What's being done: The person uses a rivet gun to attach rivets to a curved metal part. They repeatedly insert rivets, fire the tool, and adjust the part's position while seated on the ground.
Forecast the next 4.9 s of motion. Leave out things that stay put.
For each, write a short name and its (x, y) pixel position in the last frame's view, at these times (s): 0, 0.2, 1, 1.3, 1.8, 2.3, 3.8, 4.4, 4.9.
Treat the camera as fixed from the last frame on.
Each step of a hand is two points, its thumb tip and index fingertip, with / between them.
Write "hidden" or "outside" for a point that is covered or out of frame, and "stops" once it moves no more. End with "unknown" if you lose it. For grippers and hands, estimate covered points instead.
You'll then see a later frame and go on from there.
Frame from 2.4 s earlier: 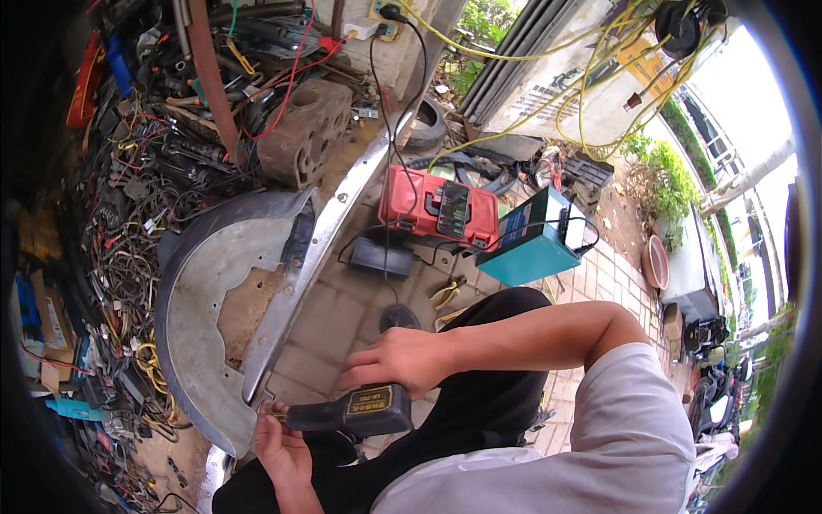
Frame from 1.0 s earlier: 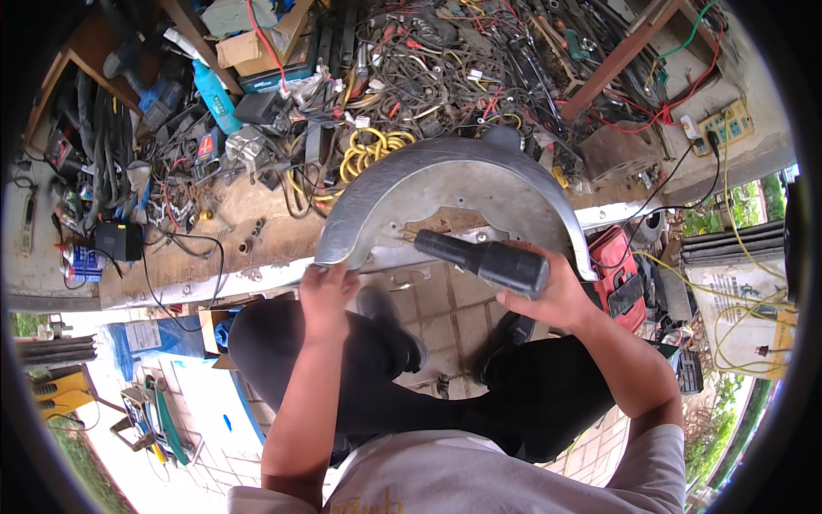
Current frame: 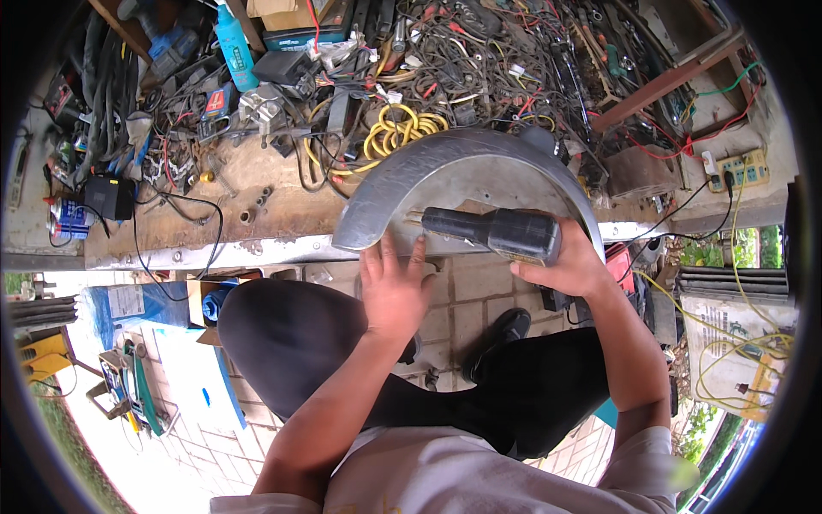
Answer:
black hot-staple gun with brass prongs: (503, 231) (502, 232) (493, 206) (489, 206) (487, 204) (494, 205) (504, 198) stops
left hand: (426, 277)/(419, 240) (429, 278)/(423, 239) (427, 279)/(424, 238) (426, 281)/(424, 239) (424, 281)/(425, 239) (427, 282)/(423, 242) (435, 300)/(418, 259) stops
right hand: (517, 271)/(515, 223) (518, 270)/(512, 221) (522, 231)/(496, 187) (523, 230)/(490, 186) (521, 226)/(485, 183) (528, 228)/(490, 184) (530, 221)/(494, 177) stops

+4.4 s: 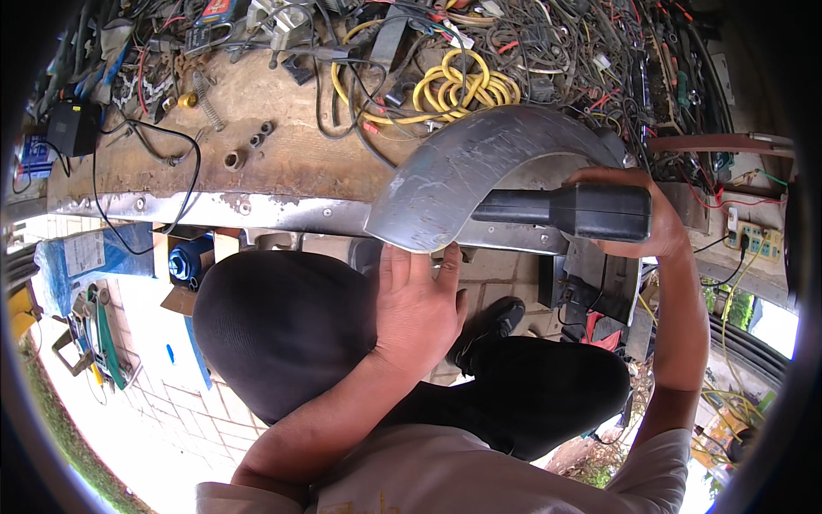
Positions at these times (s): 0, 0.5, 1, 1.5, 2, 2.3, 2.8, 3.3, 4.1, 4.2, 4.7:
black hot-staple gun with brass prongs: (578, 209) (578, 209) (579, 211) (579, 213) (577, 213) (577, 214) (567, 210) (561, 206) (567, 205) (571, 202) (562, 362)
left hand: (460, 298)/(451, 250) (459, 298)/(451, 248) (460, 297)/(452, 246) (460, 299)/(452, 247) (461, 298)/(452, 251) (461, 298)/(451, 252) (452, 383)/(446, 342) (448, 356)/(437, 336) (459, 356)/(446, 339) (460, 355)/(446, 339) (513, 393)/(537, 323)
right hand: (600, 248)/(575, 182) (599, 245)/(573, 181) (601, 247)/(571, 184) (599, 248)/(571, 186) (599, 257)/(570, 185) (599, 256)/(569, 184) (594, 249)/(565, 188) (589, 246)/(560, 185) (594, 249)/(568, 182) (597, 244)/(575, 178) (543, 393)/(586, 330)

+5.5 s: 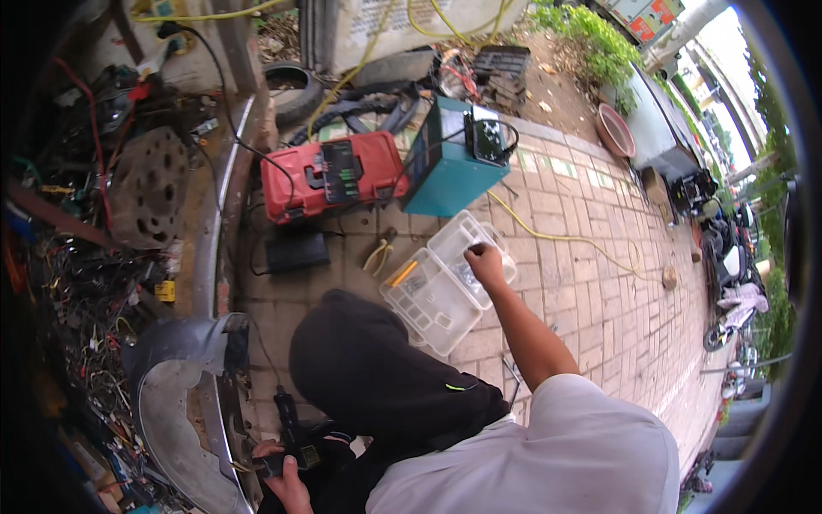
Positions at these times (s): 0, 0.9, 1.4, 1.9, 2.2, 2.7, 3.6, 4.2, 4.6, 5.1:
black hot-staple gun with brass prongs: (285, 457) (274, 466) (282, 457) (304, 457) (310, 490) (311, 484) (299, 464) (302, 464) (294, 473) (308, 470)
left hand: (290, 458)/(279, 453) (290, 456)/(279, 450) (291, 456)/(278, 446) (294, 459)/(279, 451) (299, 501)/(293, 472) (318, 487)/(294, 462) (287, 462)/(276, 445) (290, 462)/(278, 444) (267, 478)/(258, 451) (247, 500)/(251, 459)
right hand: (465, 253)/(469, 252) (454, 311)/(457, 309) (455, 306)/(457, 308) (425, 274)/(422, 271) (296, 463)/(291, 452) (292, 452)/(308, 456) (353, 211)/(343, 186) (356, 189)/(352, 162) (339, 400)/(283, 401) (318, 453)/(281, 452)

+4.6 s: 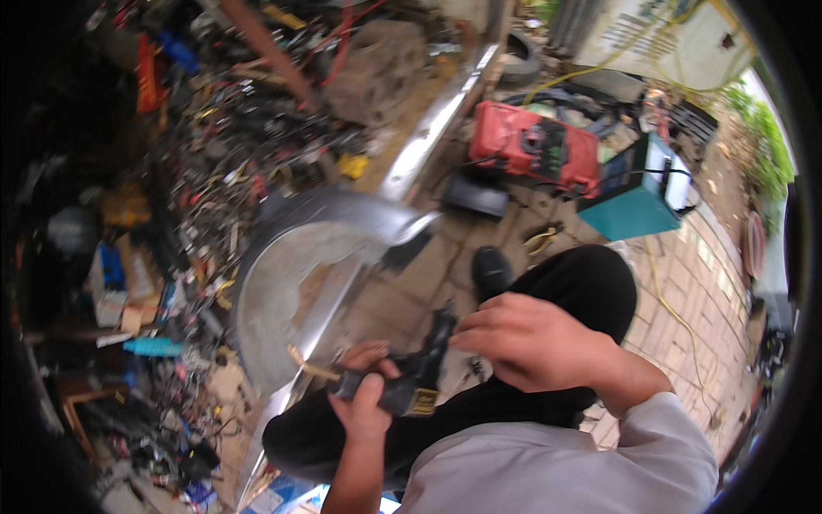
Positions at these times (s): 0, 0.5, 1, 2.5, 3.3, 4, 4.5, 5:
black hot-staple gun with brass prongs: (401, 389) (418, 392) (449, 323) (435, 393) (441, 376) (324, 302) (316, 302) (314, 305)
left hand: (373, 382)/(376, 352) (335, 395)/(366, 357) (404, 352)/(398, 351) (302, 343)/(312, 336) (323, 347)/(323, 329) (333, 347)/(297, 338) (340, 351)/(301, 334) (343, 345)/(308, 335)
right hand: (509, 339)/(471, 315) (438, 381)/(410, 364) (436, 367)/(432, 337) (448, 379)/(429, 369) (454, 379)/(432, 357) (344, 333)/(332, 286) (334, 326)/(320, 283) (334, 321)/(311, 283)

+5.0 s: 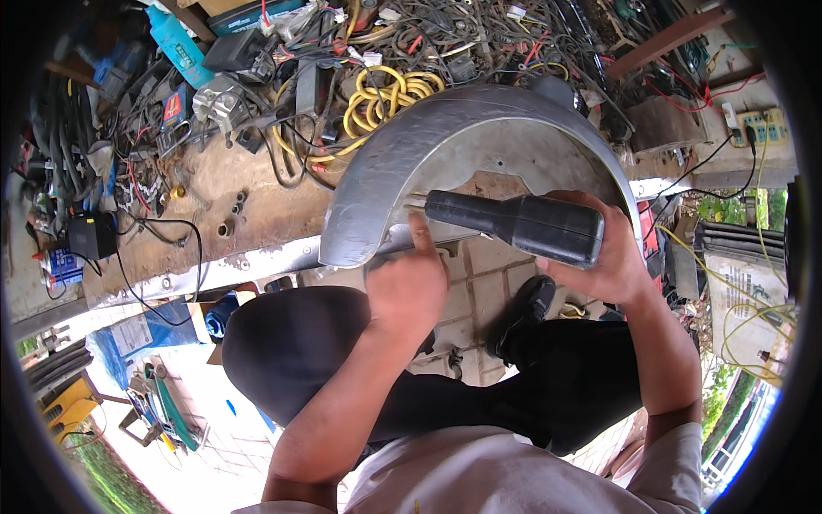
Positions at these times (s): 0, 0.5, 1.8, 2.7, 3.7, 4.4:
black hot-staple gun with brass prongs: (527, 224) (523, 212) (513, 198) stops
left hand: (434, 262)/(405, 216) (446, 267)/(409, 221) (420, 226)/(408, 207) stops
right hand: (547, 266)/(545, 202) (543, 254)/(541, 193) (532, 242)/(526, 191) (530, 252)/(525, 202) stops

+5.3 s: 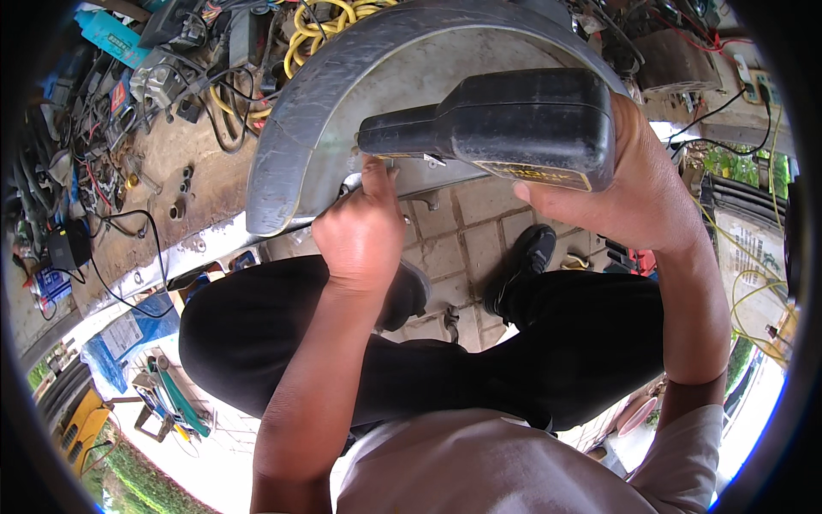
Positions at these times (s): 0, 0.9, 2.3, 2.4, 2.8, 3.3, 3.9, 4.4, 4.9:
right hand: (528, 185)/(518, 111) (530, 187)/(517, 116) (529, 188)/(524, 116) (530, 190)/(524, 121) (525, 199)/(514, 116) (528, 195)/(514, 106) (535, 184)/(534, 112) (535, 188)/(525, 117) (523, 193)/(502, 120)

